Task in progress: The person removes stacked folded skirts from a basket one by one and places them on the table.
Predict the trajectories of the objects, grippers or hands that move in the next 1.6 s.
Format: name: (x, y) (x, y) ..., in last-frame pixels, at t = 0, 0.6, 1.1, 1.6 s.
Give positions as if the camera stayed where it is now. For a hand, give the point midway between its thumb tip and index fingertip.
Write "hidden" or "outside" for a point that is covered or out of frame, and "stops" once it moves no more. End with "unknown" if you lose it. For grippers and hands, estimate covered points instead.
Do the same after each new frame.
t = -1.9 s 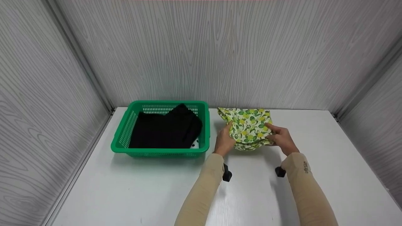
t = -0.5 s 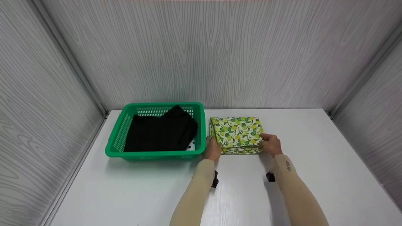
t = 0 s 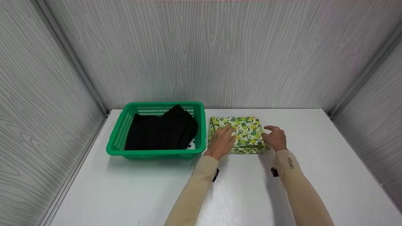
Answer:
left hand: (232, 128) (218, 122) (202, 120) (188, 121)
right hand: (262, 127) (251, 121) (236, 120) (221, 118)

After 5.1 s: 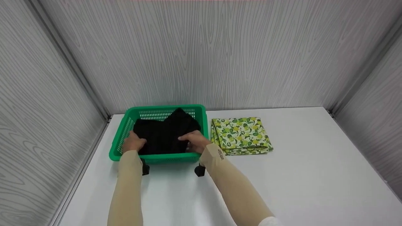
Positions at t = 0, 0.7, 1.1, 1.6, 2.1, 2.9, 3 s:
black skirt: (165, 135) (165, 135) (167, 135) (168, 135) (166, 133) (171, 125) (171, 125)
left hand: (137, 134) (145, 134) (144, 135) (149, 138) (143, 129) (146, 122) (147, 122)
right hand: (178, 135) (174, 136) (180, 136) (178, 133) (181, 127) (186, 117) (188, 116)

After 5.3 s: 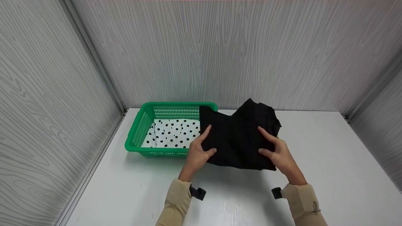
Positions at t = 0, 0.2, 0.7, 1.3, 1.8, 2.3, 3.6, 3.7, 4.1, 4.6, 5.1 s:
black skirt: (238, 138) (246, 146) (263, 174) (256, 177) stops
left hand: (211, 134) (219, 141) (235, 169) (227, 175) (226, 174) (213, 170) (166, 121) (165, 120) (163, 122) (160, 124) (158, 129)
right hand: (255, 135) (264, 144) (279, 172) (274, 179) (273, 178) (282, 158) (199, 122) (197, 123) (195, 124) (196, 127) (196, 129)

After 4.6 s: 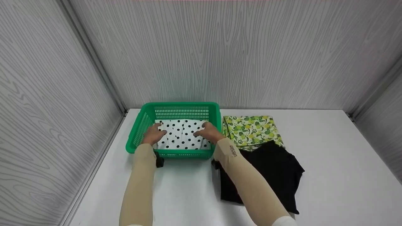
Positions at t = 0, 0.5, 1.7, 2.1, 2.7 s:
white polka dot skirt: (180, 134) (180, 134) (180, 133) (181, 126) (185, 119)
left hand: (160, 125) (158, 130) (161, 131) (160, 123) (162, 116)
right hand: (196, 126) (197, 129) (192, 130) (196, 122) (202, 115)

